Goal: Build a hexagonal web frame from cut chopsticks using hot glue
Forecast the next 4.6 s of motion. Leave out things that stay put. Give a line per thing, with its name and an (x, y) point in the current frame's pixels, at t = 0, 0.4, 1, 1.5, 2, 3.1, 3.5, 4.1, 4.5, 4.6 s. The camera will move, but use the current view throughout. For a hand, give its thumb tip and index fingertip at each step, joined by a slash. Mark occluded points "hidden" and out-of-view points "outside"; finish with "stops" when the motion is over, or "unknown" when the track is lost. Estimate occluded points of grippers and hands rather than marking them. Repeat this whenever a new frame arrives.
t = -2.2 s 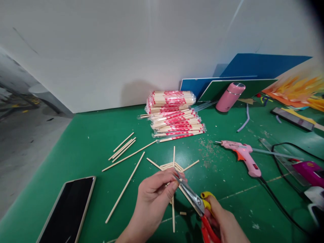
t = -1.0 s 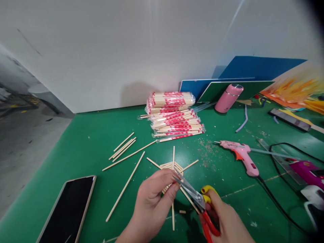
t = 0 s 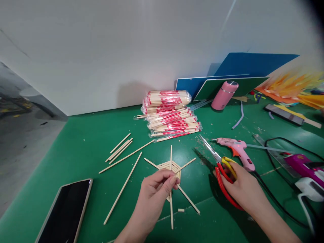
pink hot glue gun: (237, 147) (237, 147) (237, 147) (239, 147) (218, 157) (214, 178) (211, 178) (211, 178) (208, 177) (207, 178)
short cut chopstick piece: (175, 175) (175, 181) (175, 193) hidden hidden hidden hidden hidden hidden hidden
left hand: (177, 177)/(180, 183) (178, 184)/(180, 186) (175, 195)/(180, 198) (184, 209)/(187, 210) (181, 213)/(185, 212) (184, 218)/(184, 216) stops
right hand: (218, 172)/(222, 165) (217, 178)/(216, 165) (202, 171)/(199, 163) (240, 156)/(246, 151) (223, 174)/(220, 170) (219, 201)/(210, 185) (216, 202)/(206, 182) (215, 200)/(206, 183) (214, 200)/(204, 183) (213, 199)/(203, 183)

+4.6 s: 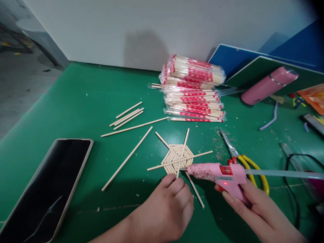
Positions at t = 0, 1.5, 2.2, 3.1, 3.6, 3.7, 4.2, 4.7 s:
right hand: (227, 198)/(216, 178) (227, 196)/(218, 182) (227, 196)/(217, 179) (227, 199)/(217, 182) (226, 197)/(218, 180) (228, 199)/(219, 181) (226, 198)/(216, 182) (230, 199)/(222, 183)

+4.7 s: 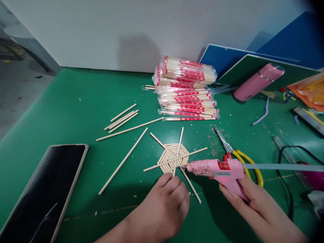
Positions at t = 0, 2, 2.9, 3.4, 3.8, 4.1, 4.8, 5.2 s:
pink hot glue gun: (224, 171) (229, 167) (256, 160) (257, 147) stops
short cut chopstick piece: hidden hidden hidden (182, 177) (180, 175) (180, 173) (177, 170) (177, 168)
left hand: (185, 207)/(188, 201) (187, 201)/(192, 196) (188, 202)/(192, 197) (179, 179)/(183, 181) (179, 175)/(182, 177) (176, 175)/(180, 174) (176, 175)/(176, 168) (176, 175)/(177, 168)
right hand: (225, 194)/(218, 179) (229, 189)/(228, 188) (247, 183)/(246, 182) unknown

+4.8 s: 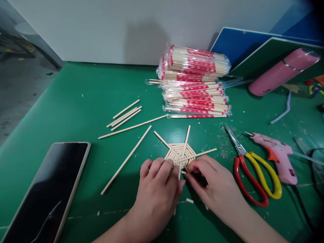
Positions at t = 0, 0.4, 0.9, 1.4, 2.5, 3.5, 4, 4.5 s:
left hand: (181, 179)/(182, 170) (182, 178)/(183, 171) (183, 177)/(185, 176) (183, 177)/(185, 175) (182, 179)/(184, 177) (182, 183)/(184, 181) (182, 182)/(183, 179) (183, 181)/(184, 176)

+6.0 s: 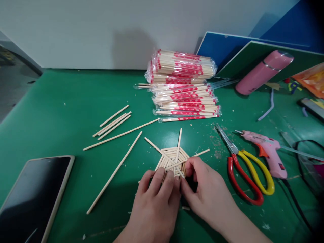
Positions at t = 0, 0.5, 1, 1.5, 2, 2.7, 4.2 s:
left hand: (179, 189)/(180, 183) (178, 192)/(181, 181) (177, 191)/(181, 180) (178, 191)/(180, 180) (177, 189)/(180, 182) (177, 194)/(180, 180) (178, 177)/(179, 178)
right hand: (186, 180)/(186, 175) (190, 179)/(184, 175) (187, 179)/(180, 181) (188, 179)/(187, 175) (186, 179)/(188, 175) (199, 176)/(201, 173) (210, 184)/(216, 191)

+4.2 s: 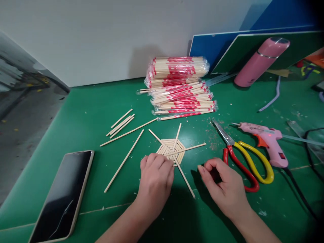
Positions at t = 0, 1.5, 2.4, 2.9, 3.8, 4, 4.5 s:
pink hot glue gun: (266, 137) (266, 137) (266, 137) (266, 137) (266, 137) (267, 137) (291, 123)
left hand: (172, 165)/(174, 167) (170, 173)/(172, 173) (172, 175)/(176, 169) (171, 175)/(176, 169) (174, 179)/(178, 174) (173, 181)/(177, 174) (173, 182)/(176, 168)
right hand: (200, 171)/(206, 177) (178, 169)/(174, 169) (188, 169)/(189, 169) (187, 167)/(183, 166) (291, 149)/(291, 153) (269, 152)/(280, 148) (279, 141)/(281, 136)

